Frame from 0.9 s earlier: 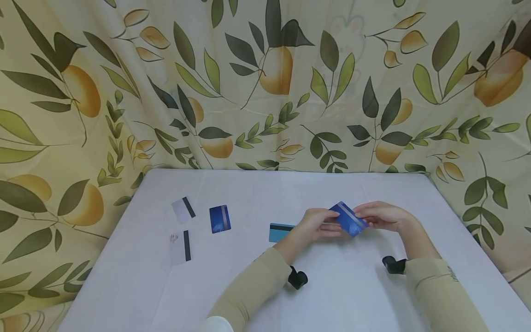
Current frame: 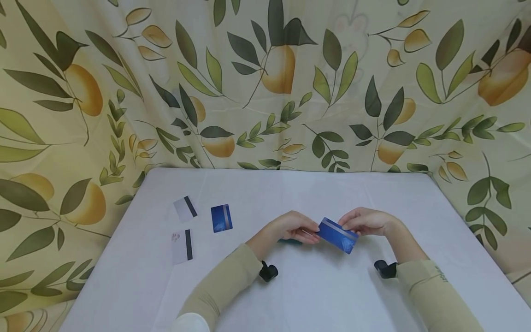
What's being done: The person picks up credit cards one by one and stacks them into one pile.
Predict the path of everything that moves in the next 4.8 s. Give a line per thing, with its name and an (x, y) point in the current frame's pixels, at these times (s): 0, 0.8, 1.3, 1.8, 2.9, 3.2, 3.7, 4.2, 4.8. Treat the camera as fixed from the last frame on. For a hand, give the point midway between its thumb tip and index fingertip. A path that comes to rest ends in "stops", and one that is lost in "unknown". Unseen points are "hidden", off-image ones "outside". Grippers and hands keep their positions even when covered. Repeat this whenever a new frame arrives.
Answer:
blue credit card: (338, 235) (321, 222) (308, 216) (301, 219) (288, 229) stops
left hand: (329, 230) (315, 220) (303, 216) (295, 219) (284, 229) (282, 231) stops
right hand: (349, 227) (345, 212) (339, 217) (325, 223) (310, 232) stops

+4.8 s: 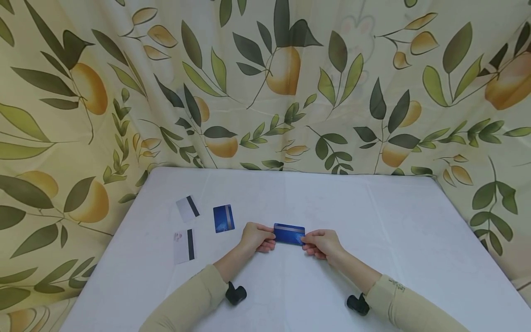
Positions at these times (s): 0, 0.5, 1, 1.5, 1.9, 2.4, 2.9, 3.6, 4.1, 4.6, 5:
left hand: (285, 235) (284, 235) (284, 235) (284, 235) (283, 235) (271, 225) (242, 218) (213, 217) (212, 217) (217, 217) (218, 217)
right hand: (312, 237) (312, 238) (311, 239) (311, 239) (311, 239) (314, 234) (298, 227) (267, 214) (254, 211) (249, 210) (249, 210)

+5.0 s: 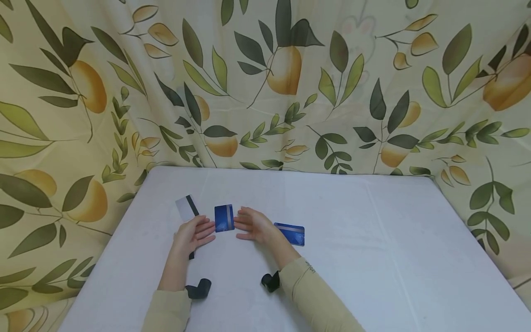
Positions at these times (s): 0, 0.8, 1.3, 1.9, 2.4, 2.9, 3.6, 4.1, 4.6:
blue credit card: (224, 218) (227, 219) (227, 221) (227, 223) (232, 221) (244, 233) (255, 243) (264, 230) (275, 225)
left hand: (217, 217) (220, 218) (224, 221) (229, 226) (235, 224) (239, 228) (249, 240) (260, 232) (271, 228)
right hand: (249, 209) (253, 210) (252, 213) (248, 221) (253, 223) (265, 231) (275, 239) (287, 226) (299, 229)

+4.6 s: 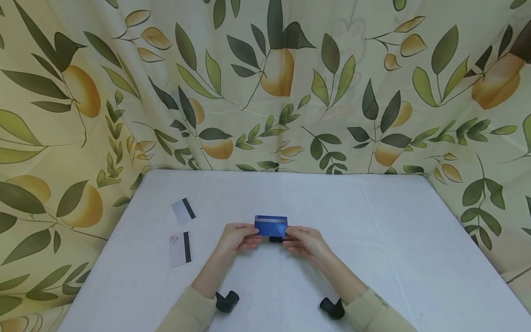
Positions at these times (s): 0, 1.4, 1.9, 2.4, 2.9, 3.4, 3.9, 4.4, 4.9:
blue credit card: (271, 226) (285, 234) stops
left hand: (267, 229) (281, 232) (282, 233) (281, 233) (281, 234) (277, 233) (245, 227) (199, 228) (168, 237)
right hand: (296, 229) (310, 237) (310, 236) (309, 237) (309, 237) (311, 234) (300, 222) (271, 221) (241, 230)

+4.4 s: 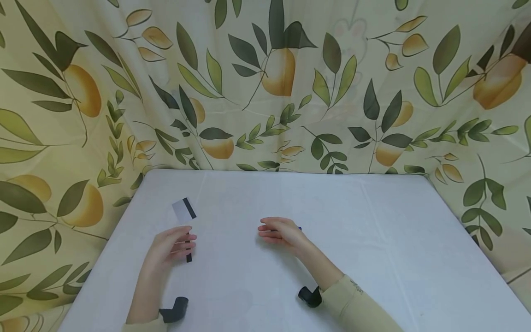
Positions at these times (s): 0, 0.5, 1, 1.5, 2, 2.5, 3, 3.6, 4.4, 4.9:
white card with black stripe and red markings: (184, 256) (184, 256) (184, 256) (184, 256) (184, 256) (183, 248) (186, 248) (187, 248) (196, 241) (204, 234)
left hand: (199, 228) (169, 237) (163, 244) (168, 244) (171, 244) (174, 243) (180, 245) (187, 249) (198, 247) (208, 241)
right hand: (272, 221) (241, 230) (219, 237) (210, 240) (206, 240) (209, 238) (212, 237) (211, 240) (216, 239) (224, 238)

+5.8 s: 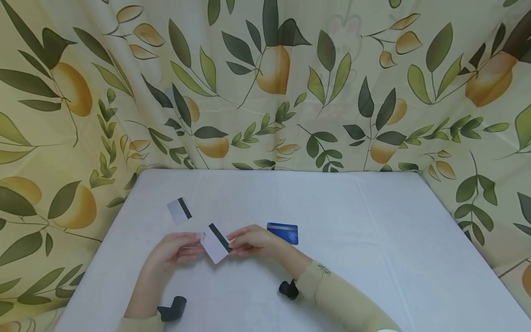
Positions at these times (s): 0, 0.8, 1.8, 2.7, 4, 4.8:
white card with black stripe and red markings: (216, 243) (229, 254) (247, 224) (275, 228) (283, 232) (282, 233)
left hand: (211, 237) (225, 249) (244, 228) (272, 227) (280, 230) (280, 230)
right hand: (238, 242) (251, 249) (274, 226) (300, 231) (307, 235) (306, 236)

